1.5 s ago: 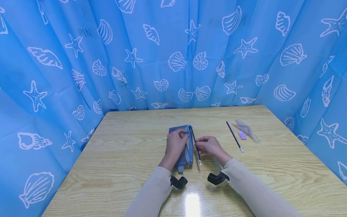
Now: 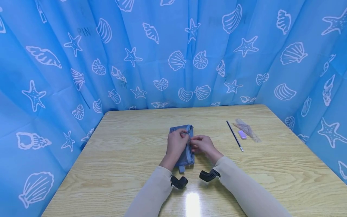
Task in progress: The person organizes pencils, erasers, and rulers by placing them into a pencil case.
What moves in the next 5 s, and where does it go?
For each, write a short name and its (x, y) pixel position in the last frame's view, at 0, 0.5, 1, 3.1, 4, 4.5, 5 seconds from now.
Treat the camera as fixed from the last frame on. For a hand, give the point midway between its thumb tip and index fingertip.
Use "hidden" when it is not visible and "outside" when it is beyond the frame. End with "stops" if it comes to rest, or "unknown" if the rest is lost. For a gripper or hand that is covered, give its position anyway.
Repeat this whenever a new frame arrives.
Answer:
dark blue pencil: (234, 135) (234, 135) (234, 135) (225, 137) (206, 143) (198, 147) (192, 147)
right hand: (194, 141) (199, 136) (228, 125) (227, 131) (207, 137) (199, 140) (195, 140)

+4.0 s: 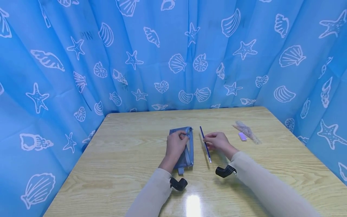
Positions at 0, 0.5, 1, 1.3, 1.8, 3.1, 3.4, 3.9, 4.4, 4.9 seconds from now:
dark blue pencil: (205, 144) (198, 148) (193, 148) (193, 148) (198, 154) hidden hidden hidden hidden hidden
right hand: (207, 139) (200, 142) (195, 141) (196, 142) (194, 141) (193, 145) (193, 145) (210, 136) (242, 133) (243, 136)

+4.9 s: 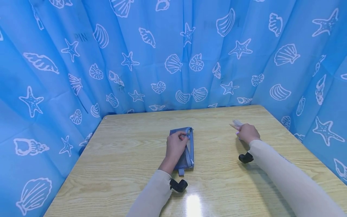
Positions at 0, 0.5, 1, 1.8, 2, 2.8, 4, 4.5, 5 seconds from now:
purple eraser: (238, 135) (237, 134) (225, 138) (199, 151) (195, 155) hidden hidden hidden hidden
clear straight ruler: (237, 122) (237, 122) (237, 122) (237, 122) (237, 122) (237, 122) (237, 122) (247, 129) (248, 130)
right hand: (241, 134) (240, 133) (228, 136) (202, 149) (198, 152) (196, 156) (253, 134) stops

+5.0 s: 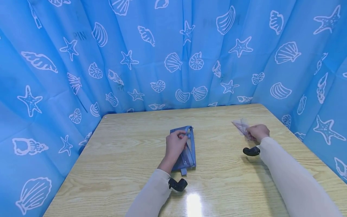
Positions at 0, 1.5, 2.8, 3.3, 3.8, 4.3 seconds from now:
clear straight ruler: (248, 130) (237, 134) (206, 146) (200, 147) (194, 148) (191, 150)
right hand: (251, 133) (239, 134) (210, 146) (203, 147) (199, 147) (196, 148)

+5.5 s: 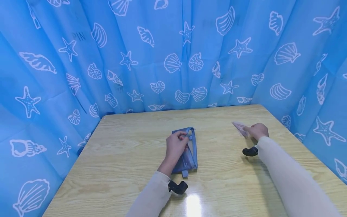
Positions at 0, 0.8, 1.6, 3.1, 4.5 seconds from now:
clear triangular set square: (241, 128) (240, 127) (243, 131) (212, 141) (201, 146)
right hand: (250, 128) (248, 130) (252, 129) (220, 138) (208, 144)

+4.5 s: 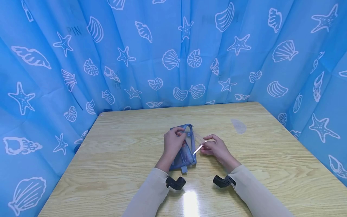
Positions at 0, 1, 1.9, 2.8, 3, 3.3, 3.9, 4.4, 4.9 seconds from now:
clear triangular set square: (200, 143) (190, 147) hidden hidden hidden hidden hidden hidden hidden
right hand: (207, 142) (197, 147) (245, 125) (243, 130) (243, 130) (244, 130) (247, 128) (251, 126) (250, 129)

